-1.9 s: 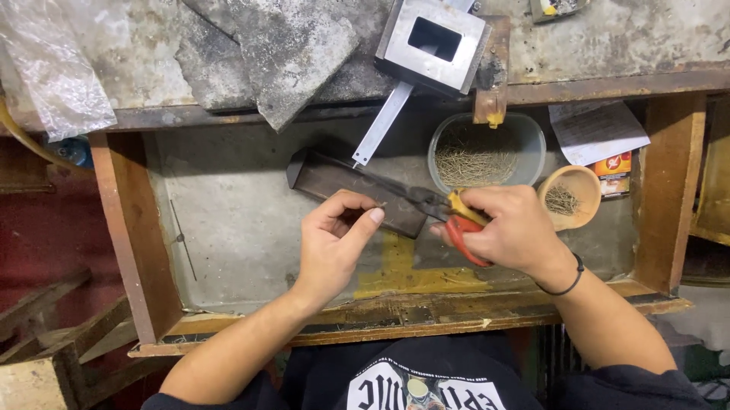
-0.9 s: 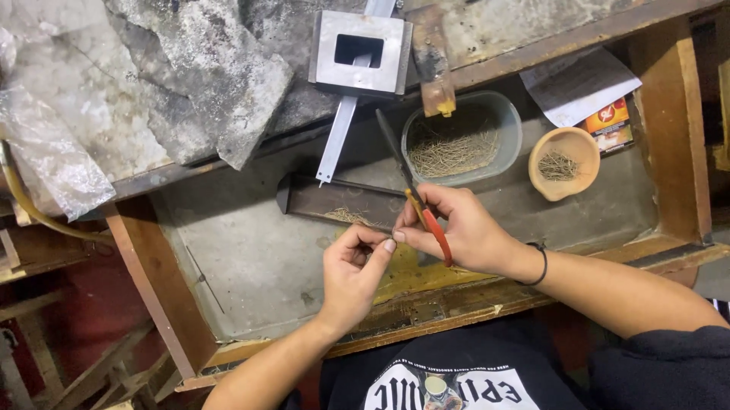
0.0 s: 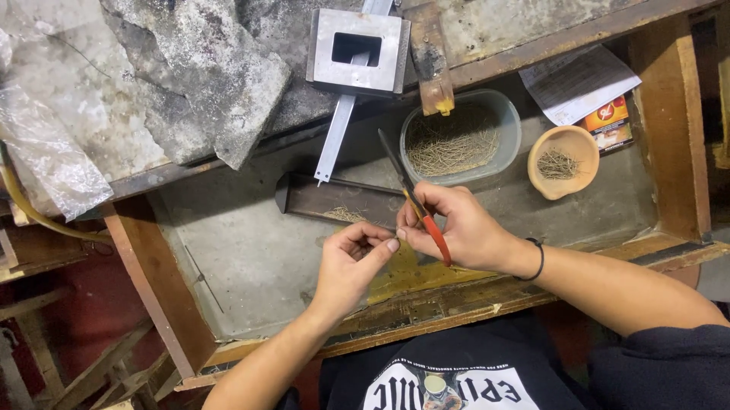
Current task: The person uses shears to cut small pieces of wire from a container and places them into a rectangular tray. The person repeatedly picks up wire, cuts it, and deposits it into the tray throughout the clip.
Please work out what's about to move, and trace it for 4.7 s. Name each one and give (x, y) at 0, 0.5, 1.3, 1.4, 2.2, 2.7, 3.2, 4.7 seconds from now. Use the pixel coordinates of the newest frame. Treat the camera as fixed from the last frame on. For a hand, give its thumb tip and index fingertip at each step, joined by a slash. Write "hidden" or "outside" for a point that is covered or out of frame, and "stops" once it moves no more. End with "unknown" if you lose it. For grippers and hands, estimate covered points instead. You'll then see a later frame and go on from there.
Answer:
shears with red and yellow handles: (412, 196) (414, 186) (416, 192) (415, 190) (428, 171) (423, 175) (426, 182) (420, 179)
small bunch of thin wires: (395, 235) (392, 233) (389, 233) (386, 233) (328, 194) (325, 188) stops
left hand: (398, 243)/(395, 236) (393, 239)/(391, 237) (393, 242)/(387, 244) (389, 240)/(384, 243) (329, 200)/(323, 205) (327, 194)/(323, 199) stops
right hand: (398, 232)/(409, 225) (397, 228)/(406, 218) (397, 230)/(406, 222) (397, 230)/(408, 221) (406, 207)/(417, 199) (402, 204)/(413, 197) (405, 205)/(415, 202) (420, 201)/(434, 188)

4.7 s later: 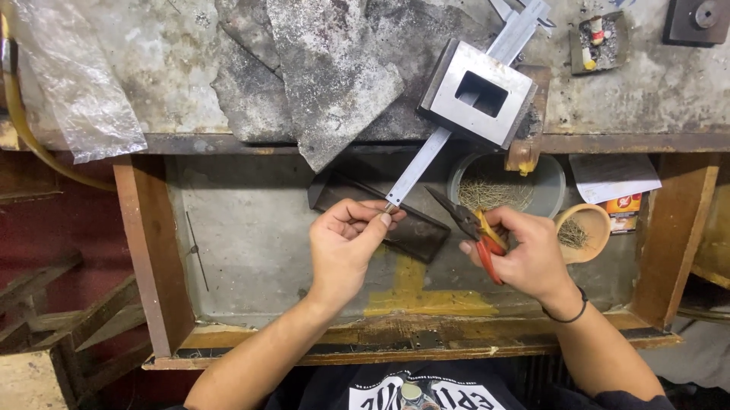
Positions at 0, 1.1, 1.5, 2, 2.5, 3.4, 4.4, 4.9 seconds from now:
shears with red and yellow handles: (472, 224) (445, 252) (442, 249) (441, 248) (439, 249) (435, 265) (479, 241) (479, 238)
small bunch of thin wires: (389, 210) (387, 209) (387, 210) (387, 211) (385, 211) (384, 232) (384, 212) (387, 210)
left hand: (389, 216)/(384, 218) (389, 217)/(385, 215) (388, 217)/(384, 217) (387, 218)/(383, 218) (388, 218)/(383, 218) (385, 237)/(377, 242) (382, 220)/(376, 225) (388, 217)/(381, 222)
right hand: (467, 245)/(483, 237) (446, 280)/(465, 276) (442, 275)/(460, 271) (436, 276)/(455, 270) (433, 276)/(455, 273) (429, 287)/(456, 288) (467, 268)/(485, 264) (466, 265)/(485, 261)

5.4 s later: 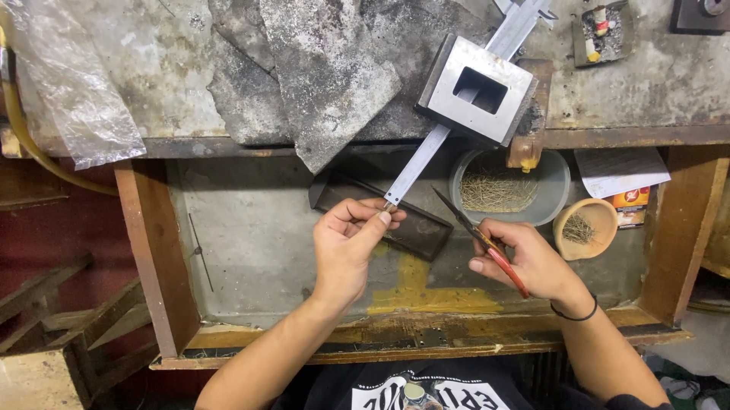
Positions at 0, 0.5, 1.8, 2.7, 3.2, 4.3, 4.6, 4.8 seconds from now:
shears with red and yellow handles: (481, 236) (481, 234) (461, 253) (453, 249) (449, 247) (442, 243) (442, 246) (441, 255)
small bunch of thin wires: (388, 207) (387, 208) (388, 207) (388, 208) (388, 209) (387, 210) (387, 212) (388, 224)
left hand: (387, 214)/(382, 219) (388, 215)/(381, 220) (388, 216)/(382, 219) (388, 215)/(383, 217) (388, 215)/(382, 217) (387, 216)/(381, 219) (389, 219)/(383, 222) (390, 230)/(382, 233)
right hand: (467, 264)/(488, 258) (468, 262)/(488, 256) (460, 285)/(486, 277) (452, 280)/(477, 273) (447, 276)/(471, 270) (435, 270)/(463, 265) (434, 274)/(465, 270) (434, 281)/(464, 279)

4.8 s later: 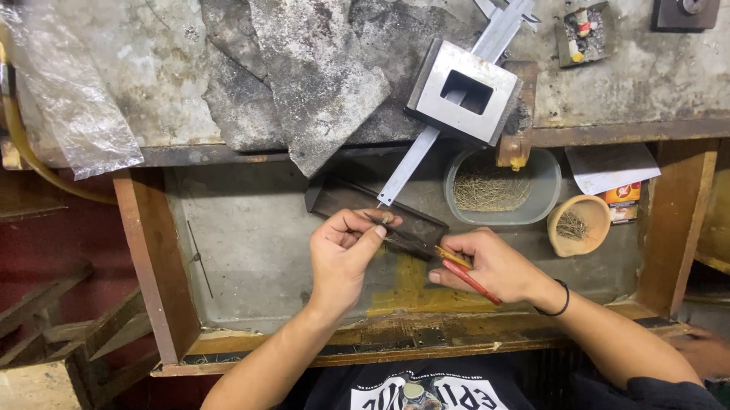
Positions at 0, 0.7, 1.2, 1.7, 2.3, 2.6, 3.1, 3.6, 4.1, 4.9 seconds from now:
shears with red and yellow handles: (437, 252) (443, 274) (447, 280) (448, 280) (445, 280) (445, 280) (444, 276) (435, 263) (452, 266) (470, 318)
small bunch of thin wires: (383, 222) (395, 245) (400, 250) (399, 249) (398, 252) (398, 252) (396, 248) hidden hidden hidden
left hand: (386, 228)/(378, 231) (398, 249)/(390, 256) (401, 254)/(393, 259) (400, 254)/(392, 258) (400, 255)/(393, 260) (402, 256)/(394, 261) (399, 251)/(392, 258) (386, 255)/(385, 255) (372, 248)/(371, 245) (611, 295)/(612, 290)
right hand: (430, 277)/(460, 275) (438, 298)/(468, 301) (441, 305)/(467, 307) (444, 303)/(468, 306) (440, 304)/(466, 305) (440, 305)/(466, 304) (441, 296)/(467, 302) (433, 285)/(459, 292) (454, 286)/(477, 293) (465, 306)/(473, 286)

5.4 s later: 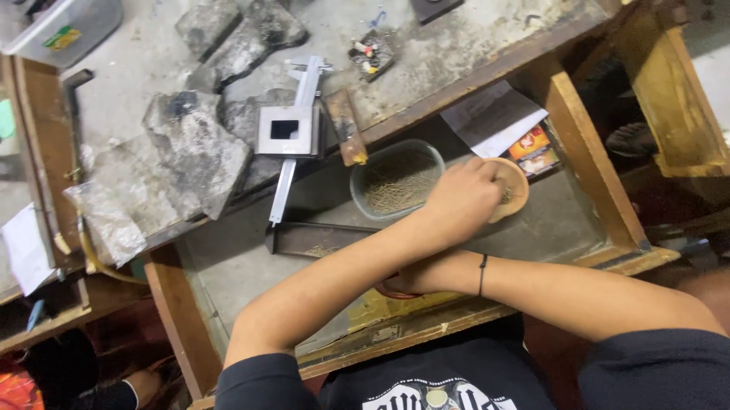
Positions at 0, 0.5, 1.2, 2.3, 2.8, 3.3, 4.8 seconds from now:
shears with red and yellow handles: (388, 288) (370, 251) (388, 249) (392, 242) (379, 247) (306, 300) (151, 340)
dark rectangular metal tray: (322, 240) (322, 240) (322, 245) (296, 256) (304, 249) (284, 258) (284, 258)
left hand: (495, 193)/(496, 188) (430, 378)/(427, 358) (300, 267)/(295, 223) (289, 279)/(266, 245) (302, 270)/(284, 229) (377, 199)/(381, 188) (382, 184)/(384, 187)
right hand: (373, 270)/(400, 269) (379, 262)/(405, 254) (401, 266)/(415, 257) (409, 254)/(412, 244) (392, 262)/(394, 251) (309, 328)/(323, 313) (182, 379)/(198, 348)

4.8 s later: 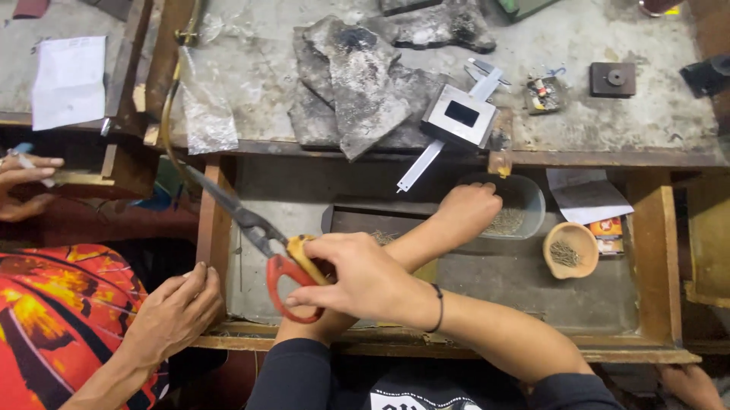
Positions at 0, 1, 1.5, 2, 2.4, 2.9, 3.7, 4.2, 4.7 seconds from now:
shears with red and yellow handles: (274, 243) (269, 248) (277, 252) (445, 198) (409, 222) (426, 220) (369, 211) (342, 221) (260, 239)
left hand: (489, 202)/(488, 205) (481, 210)/(489, 210) (479, 212)/(484, 213) (496, 199)/(491, 212) (490, 215)/(483, 212) (496, 214)/(487, 206) (352, 254)/(370, 258) (373, 253)/(379, 256) (277, 252)/(277, 249)
right hand: (295, 299)/(317, 273) (326, 296)/(322, 261) (338, 294)/(336, 266) (468, 230)/(481, 213) (455, 248)/(459, 226) (456, 248)/(458, 221) (403, 245)/(402, 223) (392, 243)/(398, 221) (403, 252)/(394, 234)

